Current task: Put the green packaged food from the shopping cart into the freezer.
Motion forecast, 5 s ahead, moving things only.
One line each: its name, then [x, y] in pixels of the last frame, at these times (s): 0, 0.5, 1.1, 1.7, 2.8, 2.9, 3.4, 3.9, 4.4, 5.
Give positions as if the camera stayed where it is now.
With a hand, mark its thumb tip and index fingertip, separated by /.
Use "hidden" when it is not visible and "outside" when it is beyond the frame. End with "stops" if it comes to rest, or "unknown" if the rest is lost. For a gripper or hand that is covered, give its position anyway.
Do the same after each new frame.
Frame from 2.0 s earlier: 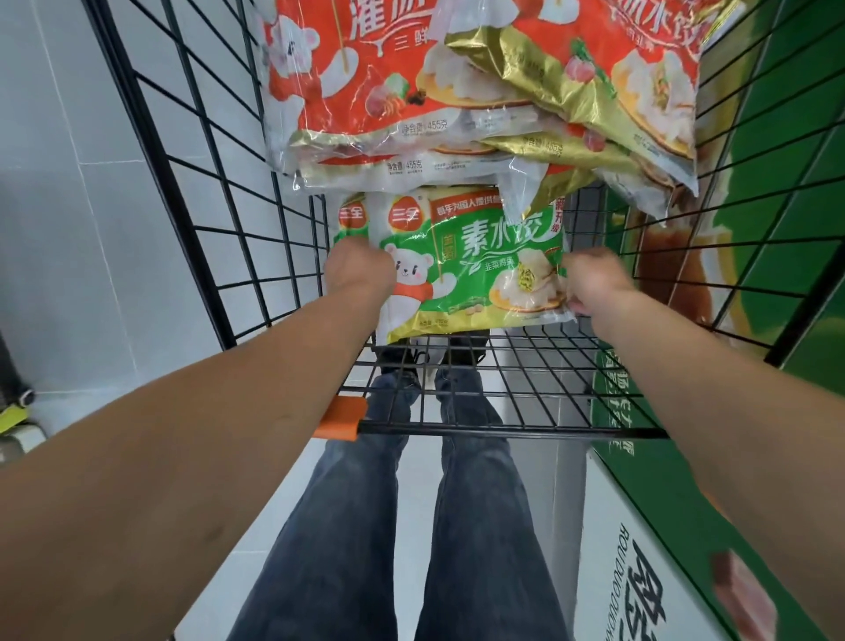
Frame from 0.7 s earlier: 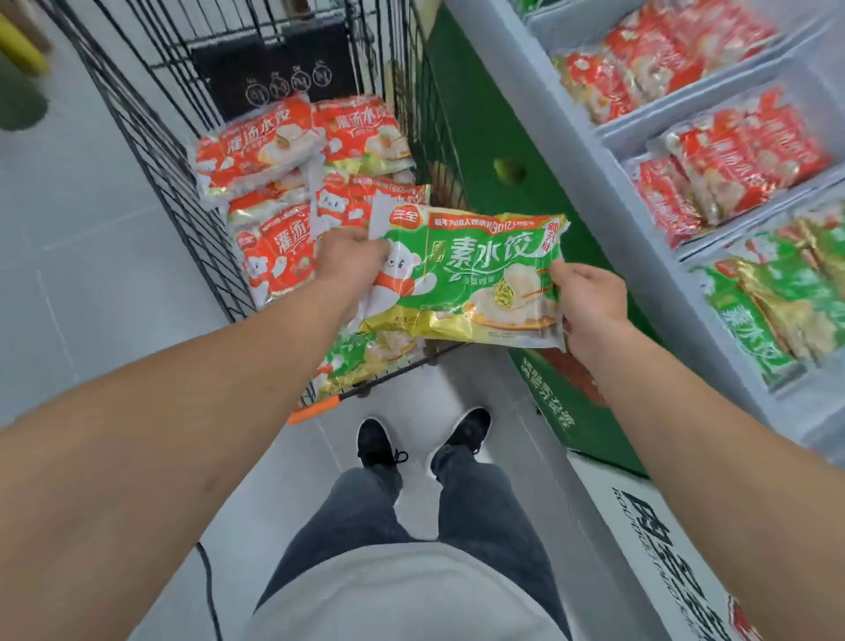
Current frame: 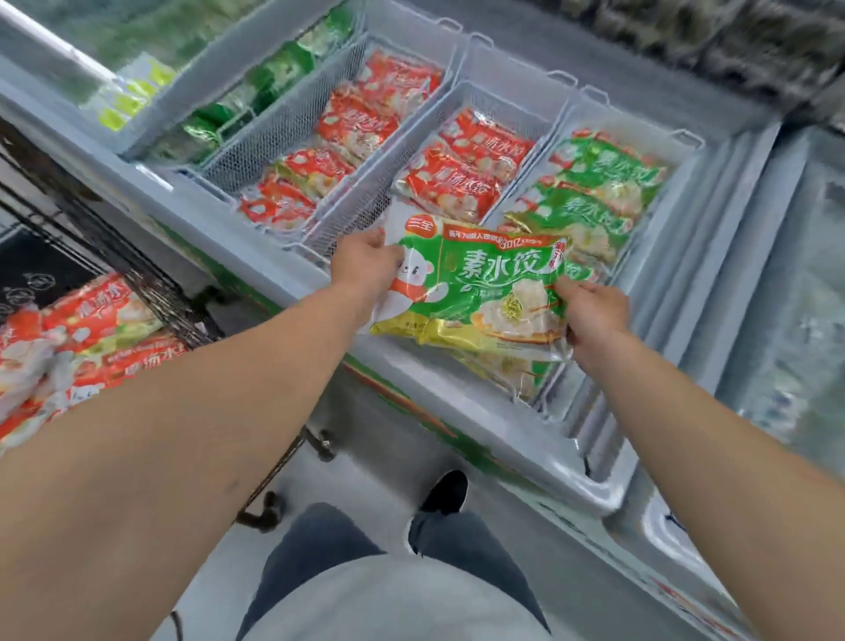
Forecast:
green dumpling bag: [475, 284] [565, 198] [615, 154] [617, 159] [612, 165] stops
green dumpling bag: [205, 502] [205, 502] [205, 502] [205, 502] [205, 502] [205, 502] [205, 502] [205, 502] [202, 494] [229, 472]
left hand: [401, 250]/[405, 252] [510, 158]/[499, 163] [572, 134]/[567, 122] [580, 177]/[584, 132] [377, 268]/[347, 235] [323, 289]/[292, 259] [56, 453]/[32, 445] [108, 514]/[98, 511] [167, 501]/[158, 504] [165, 514]/[157, 518]
right hand: [554, 281]/[561, 298] [630, 216]/[627, 215] [650, 168]/[671, 160] [605, 191]/[643, 154] [432, 300]/[447, 258] [381, 316]/[395, 273] [144, 435]/[153, 394] [185, 478]/[197, 452] [232, 473]/[252, 439] [267, 432]/[269, 437]

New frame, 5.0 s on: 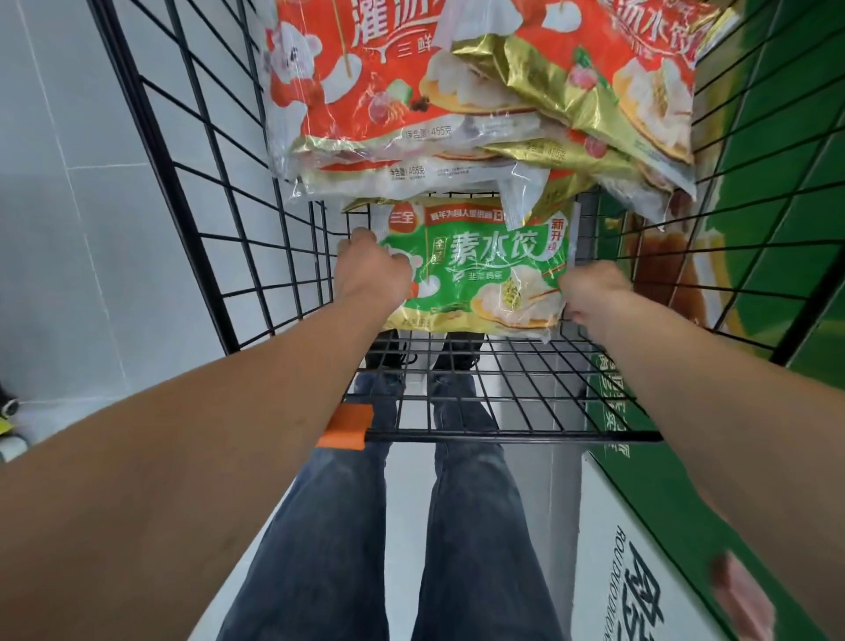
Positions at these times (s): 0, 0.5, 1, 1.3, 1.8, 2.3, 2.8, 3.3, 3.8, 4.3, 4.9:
green dumpling bag: [473, 267] [473, 266] [487, 286] [541, 319] outside outside outside outside outside outside outside
left hand: [391, 253]/[369, 238] [390, 269]/[392, 271] [368, 278]/[380, 278] [372, 265]/[377, 271] outside outside outside outside outside outside outside
right hand: [560, 279]/[558, 286] [557, 267]/[554, 263] [599, 288]/[584, 286] [714, 379]/[681, 382] outside outside outside outside outside outside outside

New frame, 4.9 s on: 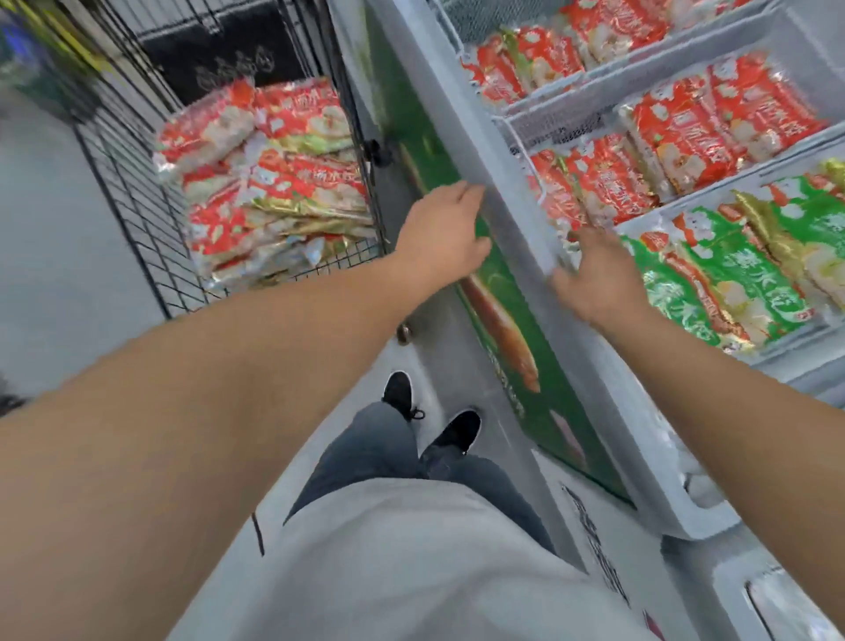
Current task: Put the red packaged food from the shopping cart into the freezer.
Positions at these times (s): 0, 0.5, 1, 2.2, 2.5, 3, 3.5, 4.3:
red dumpling bag with gold edge: [306, 185] [306, 185] [306, 185] [306, 185] [306, 185] [306, 185] [291, 69] [252, 79]
black wire shopping cart: [257, 165] [257, 165] [200, 218] [199, 59] [181, 27] outside stops
left hand: [483, 240]/[470, 193] [299, 317]/[277, 282] [254, 338]/[266, 342] [263, 190]/[278, 199] [262, 174]/[273, 183] [237, 77]/[241, 88] [234, 57]/[238, 70] [193, 82]/[196, 86]
right hand: [556, 268]/[572, 239] [362, 306]/[360, 271] [323, 316]/[323, 317] [319, 167]/[317, 178] [311, 148]/[309, 160] [300, 81]/[303, 83] [293, 55]/[299, 56] [290, 45]/[283, 40]

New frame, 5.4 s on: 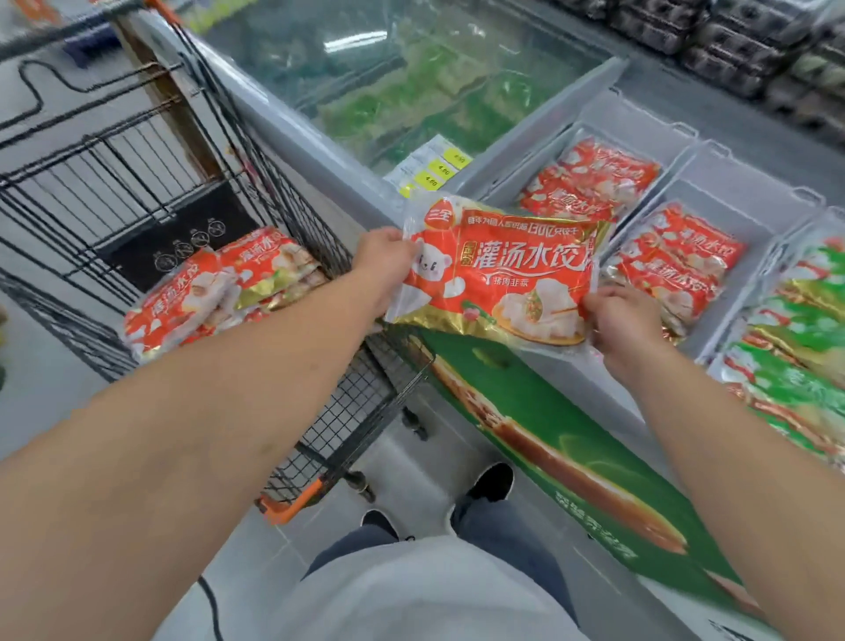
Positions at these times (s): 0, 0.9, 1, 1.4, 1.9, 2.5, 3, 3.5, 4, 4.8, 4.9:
red dumpling bag with gold edge: [499, 274] [651, 303] [641, 319] [618, 342] [606, 362] stops
red dumpling bag with clear edge: [240, 368] [240, 368] [240, 368] [240, 368] [240, 368] [240, 368] [240, 368] [240, 368] [240, 368] [251, 359] [262, 353]
left hand: [428, 248]/[424, 250] [600, 264]/[600, 256] [597, 278]/[590, 280] [592, 300]/[589, 293] [554, 348]/[598, 335] [613, 304]/[605, 288] [491, 280]/[478, 261] [255, 378]/[235, 359] [216, 382]/[200, 379] [231, 366]/[220, 370] [229, 367]/[216, 371]
right hand: [584, 302]/[581, 298] [708, 348]/[708, 342] [701, 359]/[699, 354] [661, 358]/[671, 353] [613, 399]/[638, 357] [634, 343]/[650, 321] [548, 281]/[552, 254] [331, 354]/[333, 330] [291, 359]/[294, 336] [280, 332]/[280, 330] [295, 326]/[293, 325]

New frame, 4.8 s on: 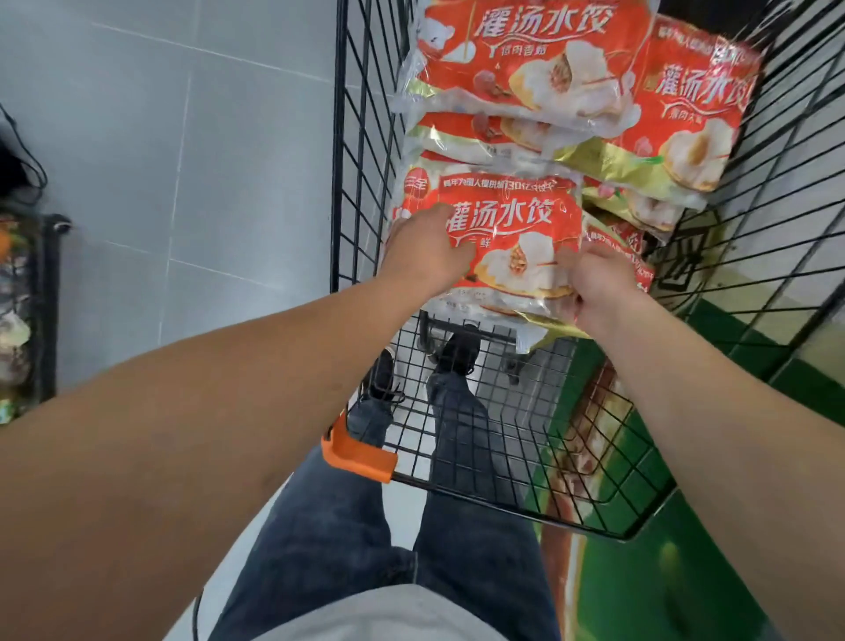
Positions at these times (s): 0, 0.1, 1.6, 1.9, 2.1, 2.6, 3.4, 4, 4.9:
red dumpling bag with clear edge: [491, 238] [508, 248] outside outside outside outside outside outside outside
left hand: [468, 242]/[454, 218] [464, 237]/[449, 212] [704, 527]/[680, 527] outside outside outside outside outside outside
right hand: [554, 252]/[558, 250] [576, 266]/[577, 269] outside outside outside outside outside outside outside

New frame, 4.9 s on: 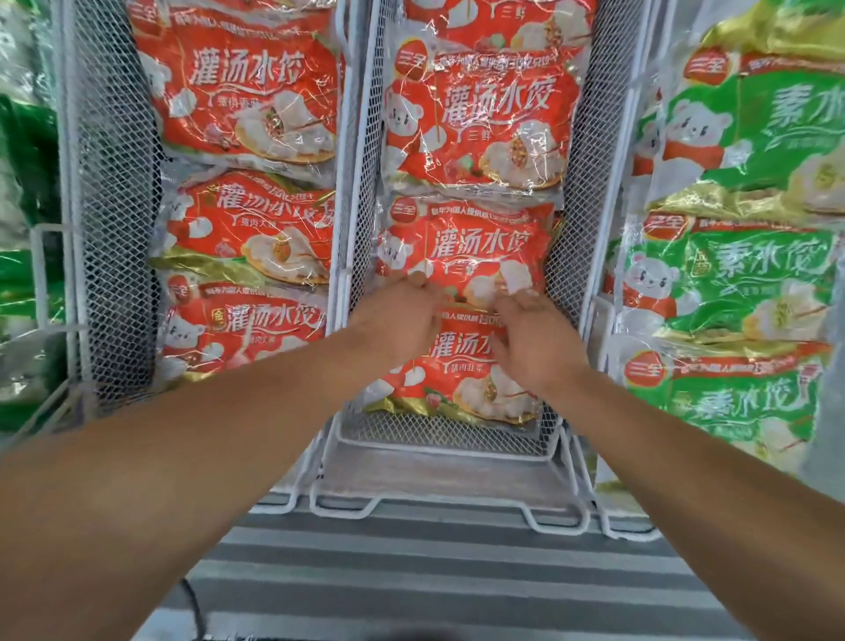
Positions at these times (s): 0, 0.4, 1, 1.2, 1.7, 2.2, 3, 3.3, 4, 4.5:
red dumpling bag with gold edge: [76, 595] [76, 595] [76, 595] [76, 595] [76, 595] [76, 595] [80, 577] [66, 598] [84, 611] outside
left hand: [433, 312]/[430, 291] [434, 348]/[438, 292] [416, 383]/[396, 344] [356, 487]/[324, 430] outside outside [71, 631]/[86, 623] [68, 630]/[84, 619] outside outside
right hand: [491, 328]/[494, 301] [486, 381]/[488, 310] [484, 407]/[495, 351] [451, 491]/[455, 420] outside outside [132, 593]/[109, 580] [88, 622]/[79, 621] [62, 561]/[65, 576] outside

